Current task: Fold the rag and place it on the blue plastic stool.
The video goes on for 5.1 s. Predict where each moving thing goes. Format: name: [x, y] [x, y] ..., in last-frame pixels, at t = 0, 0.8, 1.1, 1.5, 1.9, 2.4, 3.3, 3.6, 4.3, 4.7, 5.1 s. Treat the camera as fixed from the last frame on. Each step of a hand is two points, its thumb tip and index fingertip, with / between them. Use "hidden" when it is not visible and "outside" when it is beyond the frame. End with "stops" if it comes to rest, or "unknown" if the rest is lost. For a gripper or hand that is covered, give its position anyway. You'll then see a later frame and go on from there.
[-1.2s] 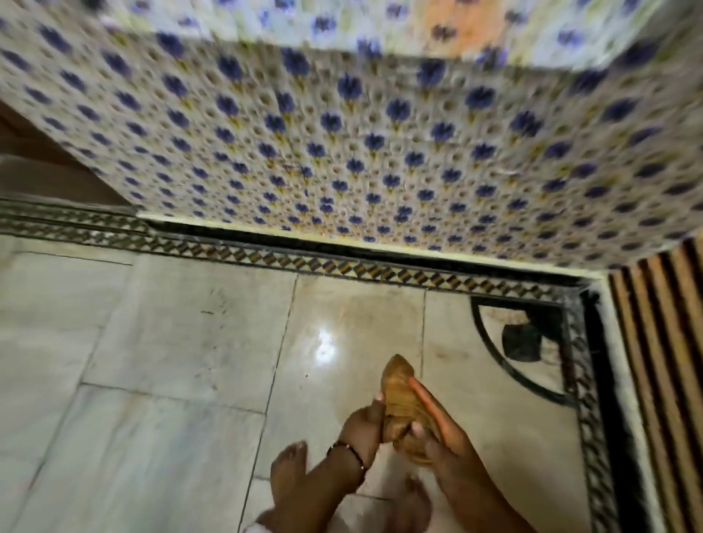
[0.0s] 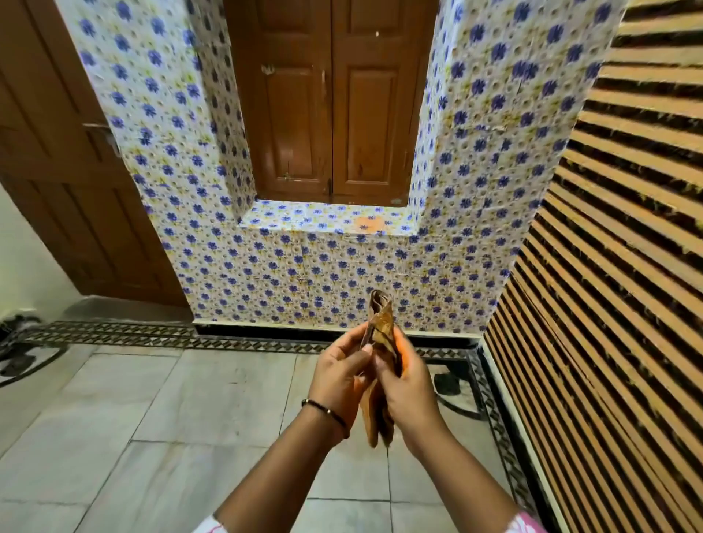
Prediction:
brown patterned rag: [379, 357] [406, 330] [404, 351] [408, 340] [419, 338] [352, 371] [453, 308] [488, 327] [445, 345] [431, 325] [428, 342]
left hand: [372, 352]/[378, 328] [403, 316]/[400, 282] [367, 290]/[380, 276] [300, 256]/[309, 247] [313, 220]/[329, 230] [407, 227]/[415, 218] [341, 298]/[347, 293] [276, 222]/[314, 237] [424, 238]/[450, 235] [406, 221]/[413, 237] [396, 231]/[390, 233]
right hand: [372, 353]/[386, 318] [411, 306]/[390, 302] [431, 293]/[429, 286] [486, 258]/[478, 264] [531, 225]/[505, 255] [397, 265]/[394, 250] [580, 179]/[568, 194] outside/[682, 197] [485, 181]/[457, 184] [512, 251]/[440, 270] [482, 267]/[472, 258]

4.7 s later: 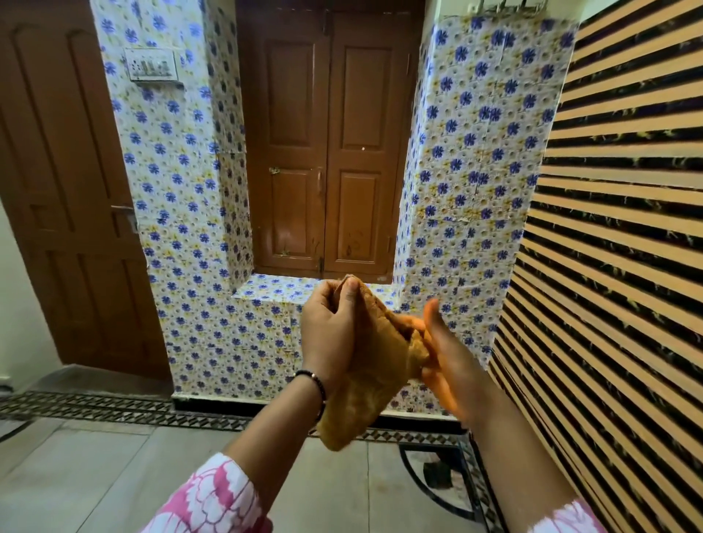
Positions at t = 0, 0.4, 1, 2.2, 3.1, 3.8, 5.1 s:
brown patterned rag: [370, 363] [367, 376] [409, 367] [411, 352] [433, 477] outside hidden
left hand: [352, 280]/[360, 293] [343, 286]/[340, 288] [388, 338]/[392, 325] [365, 309]/[369, 290] [385, 429]/[402, 450] outside unknown
right hand: [422, 300]/[380, 319] [406, 314]/[403, 309] [446, 274]/[435, 279] [464, 315]/[471, 295] [482, 466]/[467, 445] unknown

